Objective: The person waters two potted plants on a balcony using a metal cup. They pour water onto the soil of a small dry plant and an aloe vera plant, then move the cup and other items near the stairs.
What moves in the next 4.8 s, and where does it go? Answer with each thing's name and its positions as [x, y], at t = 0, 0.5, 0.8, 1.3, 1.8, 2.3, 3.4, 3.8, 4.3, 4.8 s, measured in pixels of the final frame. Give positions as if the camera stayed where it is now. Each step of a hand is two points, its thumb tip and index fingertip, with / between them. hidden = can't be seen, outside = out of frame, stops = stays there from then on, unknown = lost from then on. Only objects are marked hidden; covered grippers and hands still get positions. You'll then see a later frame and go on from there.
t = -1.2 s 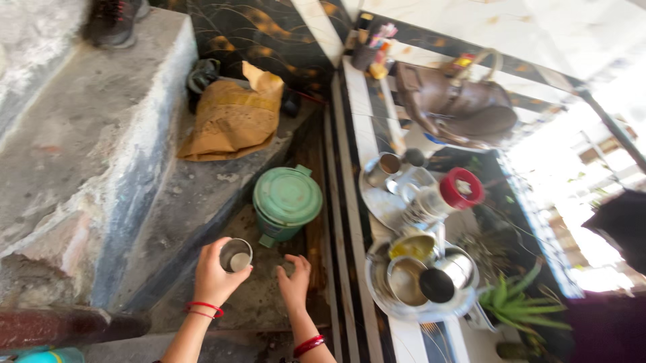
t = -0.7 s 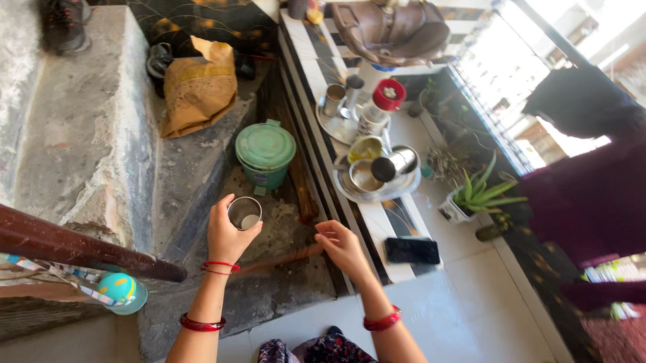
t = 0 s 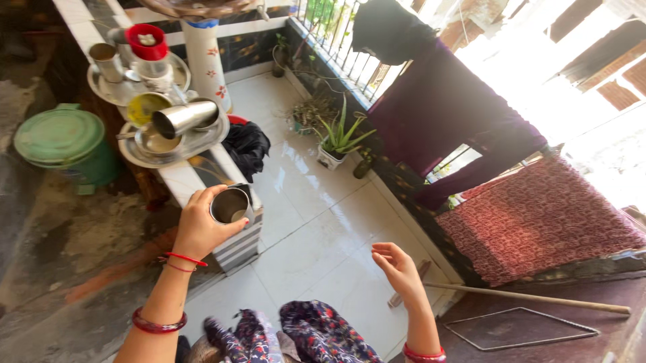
small steel cup: [230, 206] [318, 167] [331, 126] [336, 97] [308, 79] [211, 87] [184, 103] stops
small white stick: hidden hidden hidden hidden hidden hidden hidden hidden [148, 116] [116, 101]
left hand: [245, 220]/[225, 186] [310, 185]/[293, 157] [325, 151]/[311, 130] [328, 120]/[307, 103] [307, 102]/[279, 93] [256, 104]/[242, 105] [231, 137]/[224, 142] [222, 126]/[214, 130] [220, 126]/[212, 129] [216, 115]/[208, 117]
right hand: [374, 255]/[373, 247] [405, 210]/[403, 204] [409, 174]/[408, 170] [386, 127]/[383, 123] [311, 103]/[299, 101] [217, 100]/[213, 100] [165, 125]/[163, 125] [173, 134]/[164, 130] [148, 109]/[146, 111] [116, 93]/[113, 94]

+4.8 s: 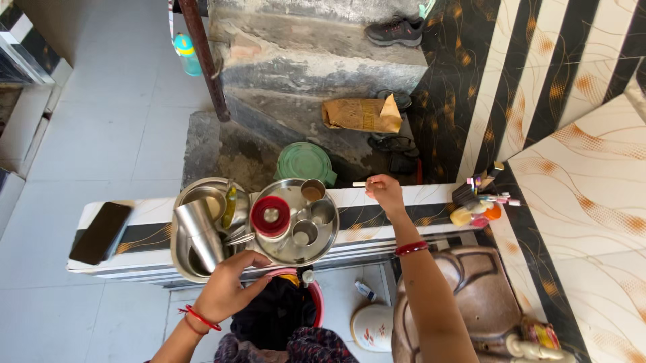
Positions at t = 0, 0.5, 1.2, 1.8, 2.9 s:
small white stick: [359, 184] [379, 171] [360, 149] hidden hidden
brown paper bag: [361, 114] [361, 114] [361, 114] [307, 146] [307, 155]
left hand: [268, 278]/[266, 262] [315, 288]/[309, 275] [339, 242]/[335, 232] [346, 169]/[335, 163] [321, 185]/[306, 165]
right hand: [369, 184]/[369, 182] [383, 172]/[382, 172] [364, 143]/[360, 145] [311, 187]/[314, 173] [332, 171]/[336, 163]

